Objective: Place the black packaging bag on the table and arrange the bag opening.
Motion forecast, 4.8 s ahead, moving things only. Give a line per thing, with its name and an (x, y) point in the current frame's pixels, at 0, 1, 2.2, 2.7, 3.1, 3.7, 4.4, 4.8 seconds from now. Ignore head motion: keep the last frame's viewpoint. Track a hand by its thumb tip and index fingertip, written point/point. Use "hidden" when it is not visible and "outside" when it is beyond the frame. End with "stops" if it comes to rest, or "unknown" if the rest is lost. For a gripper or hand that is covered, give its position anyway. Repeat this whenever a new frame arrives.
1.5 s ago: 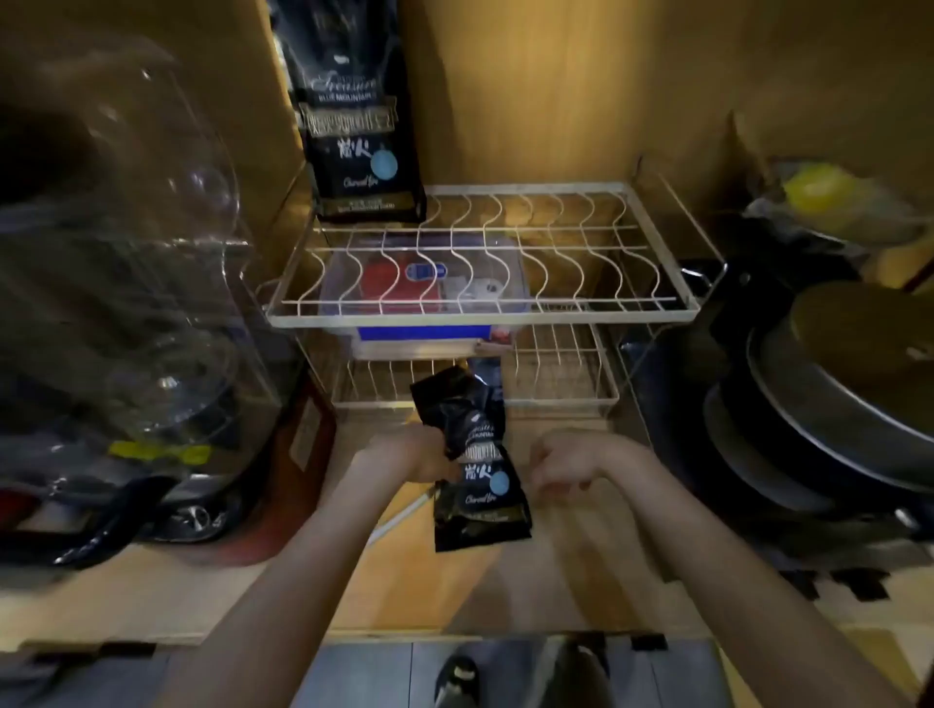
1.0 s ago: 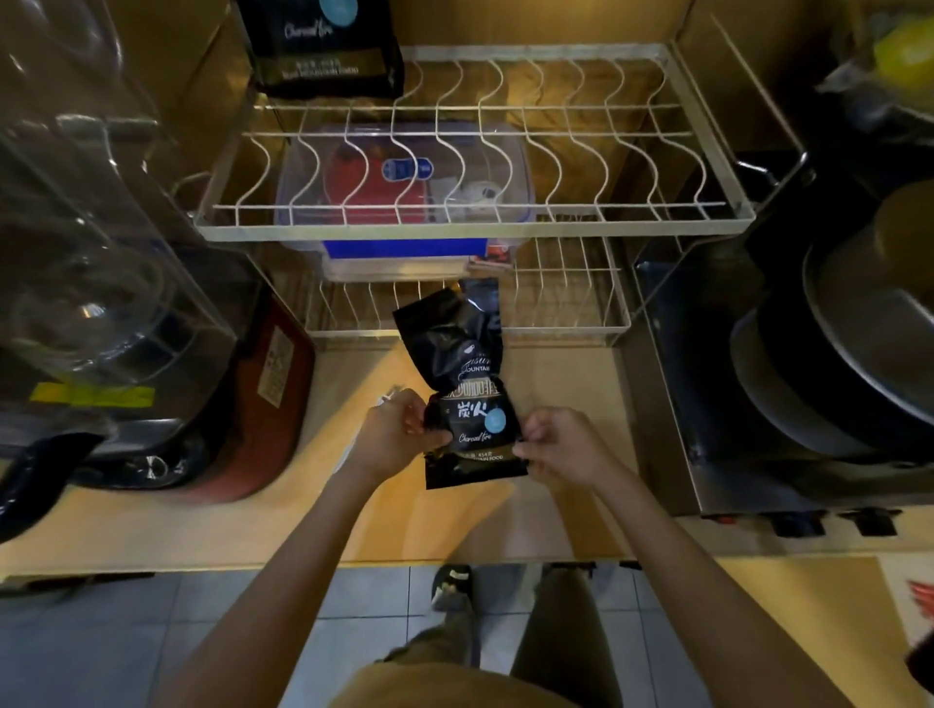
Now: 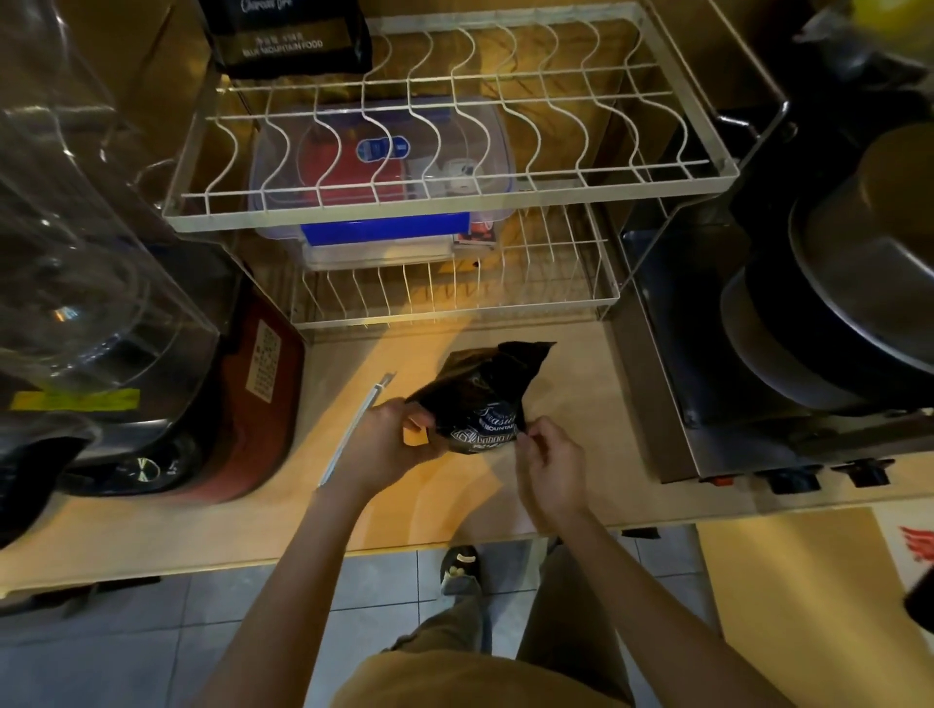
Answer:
black coffee bean bag: (479, 397) (479, 394) (480, 429) (472, 406) (463, 404) (466, 388) (473, 361) (474, 369)
left hand: (437, 450)/(431, 425) (498, 330)/(506, 322) (512, 381)/(519, 372) (495, 333)/(499, 335) (482, 334)/(487, 337) (505, 302)/(505, 264) (417, 441)/(413, 438) (435, 455)/(417, 462)
right hand: (525, 437)/(524, 447) (517, 441)/(519, 440) (510, 419)/(503, 421) (516, 444)/(503, 431) (514, 443)/(504, 434) (482, 431)/(488, 351) (479, 386)/(482, 351) (489, 387)/(489, 359)

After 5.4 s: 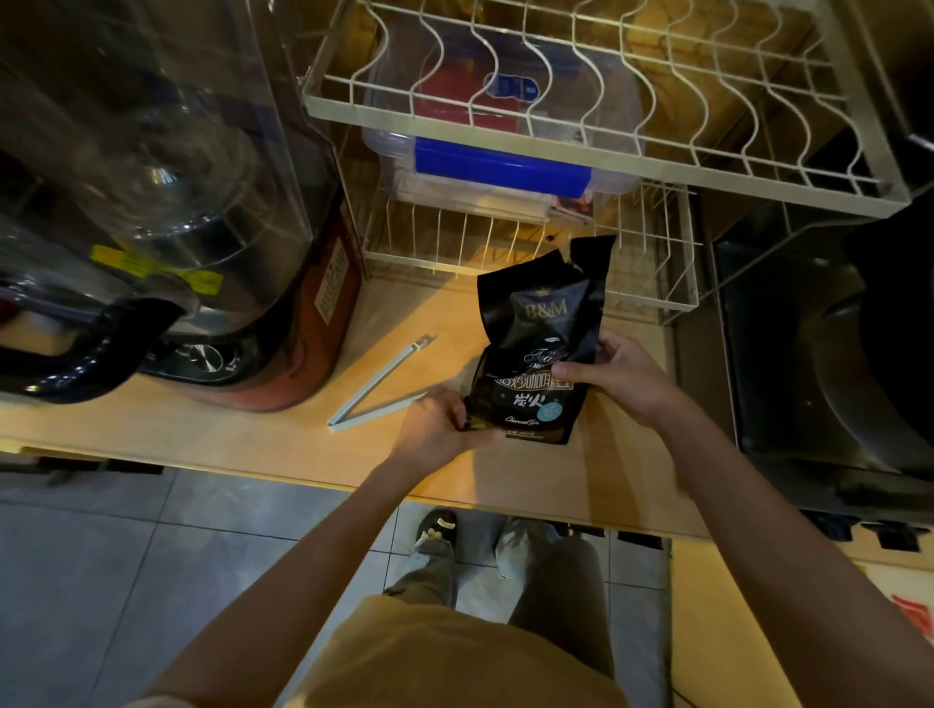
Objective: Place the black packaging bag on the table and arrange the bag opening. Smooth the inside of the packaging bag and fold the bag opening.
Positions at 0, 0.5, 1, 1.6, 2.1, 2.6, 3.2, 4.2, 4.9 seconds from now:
black coffee bean bag: (540, 346) (538, 351) (536, 353) (550, 361) (571, 370) (590, 389) (601, 394) (583, 410) (576, 398)
left hand: (496, 438)/(458, 431) (497, 430)/(463, 422) (499, 395)/(480, 396) (521, 388)/(503, 387) (504, 398)/(489, 397) (536, 406)/(501, 410) (544, 419)/(521, 423) (538, 392)/(540, 366) (544, 384)/(547, 361)
right hand: (551, 375)/(556, 339) (554, 381)/(559, 339) (559, 385)/(558, 350) (544, 347)/(526, 351) (526, 339)/(533, 338) (552, 349)/(546, 346) (542, 341)/(519, 312) (556, 349)/(565, 345) (587, 328)/(581, 311)

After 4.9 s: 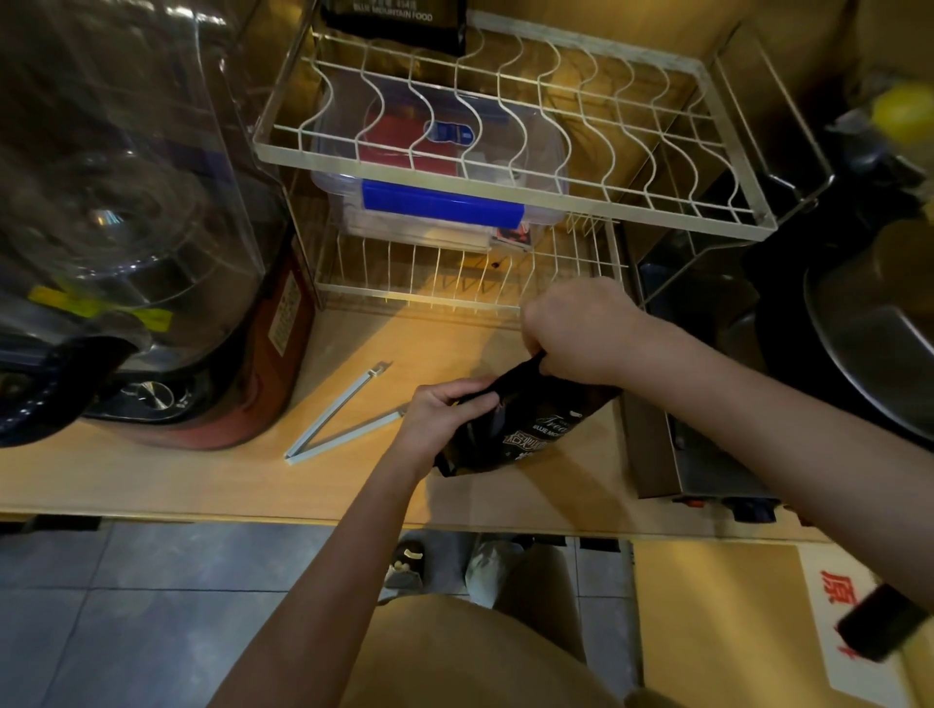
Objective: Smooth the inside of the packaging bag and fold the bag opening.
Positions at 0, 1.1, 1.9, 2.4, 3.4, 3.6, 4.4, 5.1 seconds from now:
black coffee bean bag: (525, 410) (522, 387) (526, 369) (511, 367) (505, 371) (501, 367) (504, 371) (499, 394)
left hand: (496, 400)/(498, 378) (484, 395)/(489, 370) (495, 371)/(499, 367) (518, 370)/(512, 338) (504, 348)/(506, 343) (488, 350)/(491, 344) (472, 326)/(471, 312) (481, 359)/(486, 339)
right hand: (529, 344)/(523, 329) (525, 333)/(513, 320) (563, 376)/(585, 291) (513, 387)/(525, 347) (520, 373)/(522, 368) (531, 369)/(525, 369) (556, 345)/(551, 321) (549, 355)/(546, 340)

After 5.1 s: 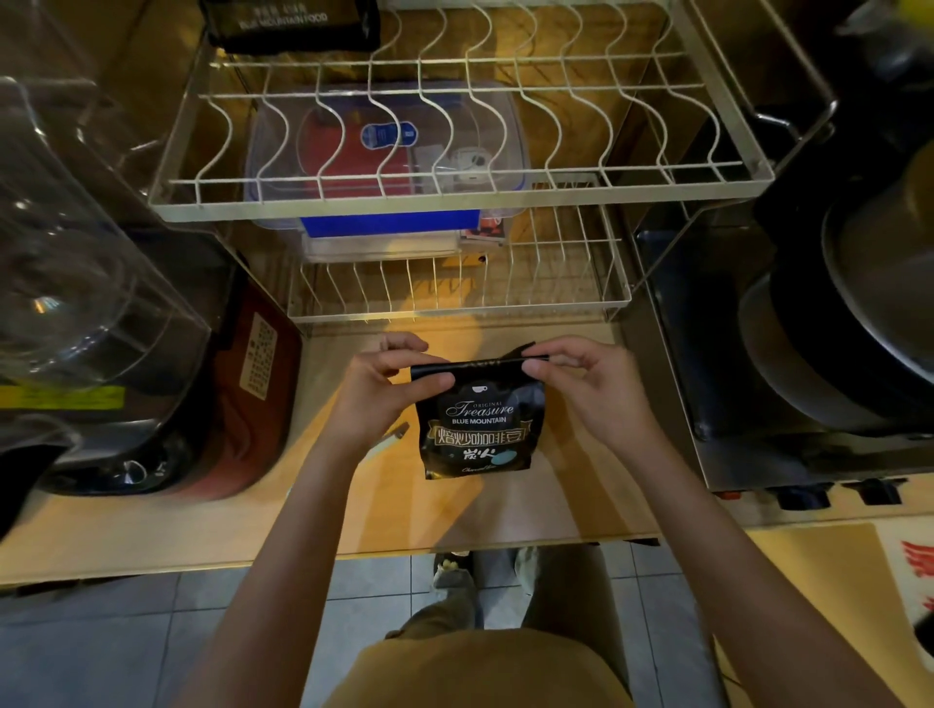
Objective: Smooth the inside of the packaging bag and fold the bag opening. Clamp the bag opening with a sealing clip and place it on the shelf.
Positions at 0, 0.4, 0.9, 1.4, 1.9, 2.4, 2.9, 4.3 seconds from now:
black coffee bean bag: (479, 416) (480, 415) (478, 414) (474, 411) (474, 417) (473, 425) (471, 429) (472, 434)
light blue sealing clip: (394, 434) (394, 434) (394, 434) (342, 448) (350, 378) (437, 391) (463, 392) (481, 389)
left hand: (453, 382)/(455, 359) (447, 375)/(451, 372) (417, 442)/(392, 387) (346, 493)/(324, 471) (343, 411)/(345, 403) (414, 402)/(424, 383) (452, 394)/(448, 358) (445, 394)/(449, 368)
right hand: (531, 364)/(523, 349) (514, 379)/(513, 356) (514, 366)/(508, 360) (509, 360)/(507, 355) (510, 365)/(506, 358) (512, 376)/(506, 368) (508, 371)/(507, 361) (521, 395)/(516, 374)

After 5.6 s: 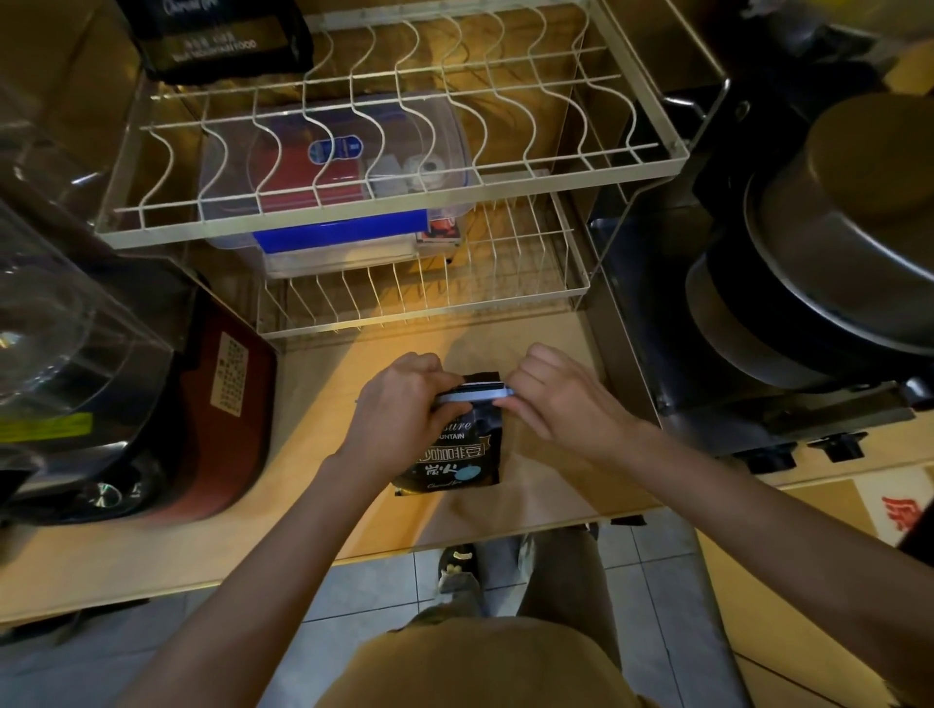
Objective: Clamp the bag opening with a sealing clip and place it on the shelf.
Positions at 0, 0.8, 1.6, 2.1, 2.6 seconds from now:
black coffee bean bag: (457, 435) (444, 438) (417, 332) outside outside
light blue sealing clip: (464, 394) (449, 395) (421, 254) outside outside
left hand: (465, 399)/(470, 376) (446, 423)/(402, 307) (389, 430)/(376, 348) (276, 71)/outside outside
right hand: (503, 397)/(513, 402) (478, 496)/(467, 436) (456, 417)/(443, 327) (408, 44)/outside outside

